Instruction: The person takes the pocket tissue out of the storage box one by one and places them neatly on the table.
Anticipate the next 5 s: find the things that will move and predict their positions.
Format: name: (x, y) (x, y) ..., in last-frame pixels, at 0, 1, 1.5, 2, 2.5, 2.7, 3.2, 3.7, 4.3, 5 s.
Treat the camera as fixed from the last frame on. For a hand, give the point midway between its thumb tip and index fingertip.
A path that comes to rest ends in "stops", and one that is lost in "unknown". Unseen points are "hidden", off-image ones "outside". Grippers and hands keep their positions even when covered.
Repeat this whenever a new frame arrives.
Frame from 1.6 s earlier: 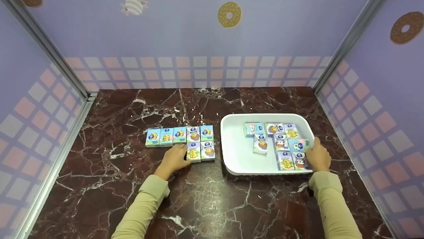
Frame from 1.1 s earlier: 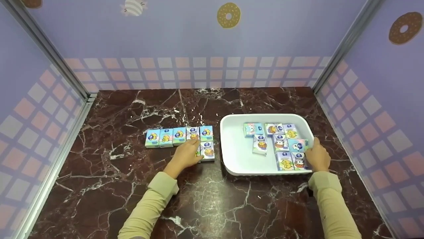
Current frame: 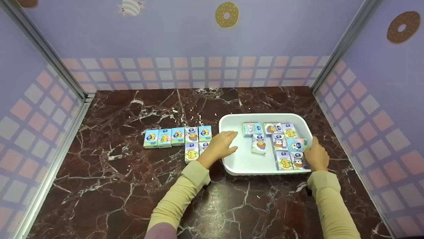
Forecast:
left hand: (235, 137) (248, 143) (251, 150) (251, 153) (249, 145) (251, 140) (253, 142) (254, 142) (254, 148) (255, 151)

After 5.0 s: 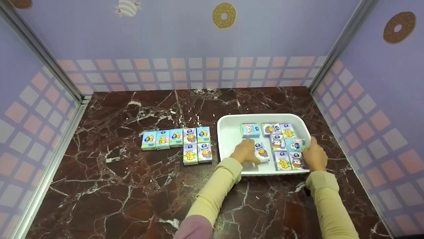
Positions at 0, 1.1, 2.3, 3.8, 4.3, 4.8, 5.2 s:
purple tissue pack with brown cartoon: (261, 152) (250, 146) (222, 142) (179, 151) (175, 154) stops
left hand: (254, 151) (242, 143) (215, 141) (173, 148) (168, 151) stops

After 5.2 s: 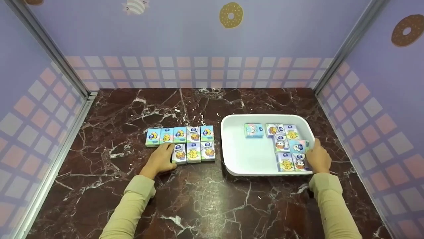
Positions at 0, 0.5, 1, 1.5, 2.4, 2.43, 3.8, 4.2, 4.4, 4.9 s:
purple tissue pack with yellow cartoon: (291, 132) (291, 132) (291, 132) (291, 132) (291, 132) (291, 132) (291, 132) (291, 132) (291, 133) (283, 133)
purple tissue pack with white cat: (282, 143) (282, 143) (282, 143) (282, 143) (282, 143) (282, 143) (282, 143) (278, 143) (277, 144) (270, 144)
blue tissue pack with white cartoon: (299, 146) (299, 146) (299, 146) (299, 146) (299, 146) (299, 146) (296, 146) (293, 147) (292, 146) (284, 146)
purple tissue pack with white cat: (299, 162) (299, 162) (299, 162) (299, 162) (299, 162) (299, 162) (299, 162) (299, 162) (297, 162) (291, 162)
left hand: (172, 151) (173, 150) (176, 147) (203, 139) (225, 146) stops
right hand: (311, 142) (311, 142) (312, 142) (312, 142) (312, 142) (311, 142) (294, 136) (286, 139) (286, 139) unknown

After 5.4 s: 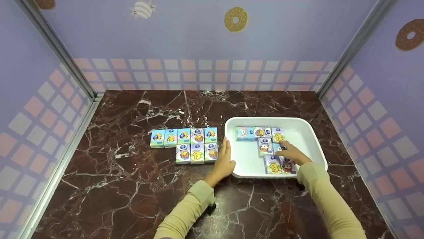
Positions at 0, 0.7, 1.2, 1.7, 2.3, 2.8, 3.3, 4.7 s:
left hand: (227, 148) (227, 148) (227, 148) (227, 148) (230, 146) (258, 149) (264, 159) (266, 162)
right hand: (275, 144) (286, 141) (305, 141) (318, 147) stops

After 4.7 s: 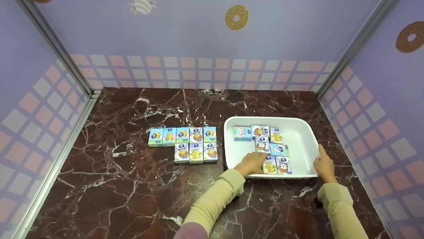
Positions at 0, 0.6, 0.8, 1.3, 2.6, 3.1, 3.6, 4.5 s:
purple tissue pack with yellow cartoon: (269, 166) (268, 166) (265, 165) (257, 162) (218, 148) (199, 144) (178, 147) (167, 157)
left hand: (265, 162) (263, 161) (260, 161) (251, 157) (213, 148) (193, 143) (172, 144) (161, 155)

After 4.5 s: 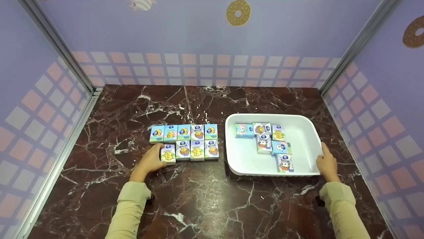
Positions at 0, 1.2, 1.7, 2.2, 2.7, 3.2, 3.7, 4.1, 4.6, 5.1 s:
left hand: (162, 152) (168, 145) (187, 137) (216, 136) (240, 143) unknown

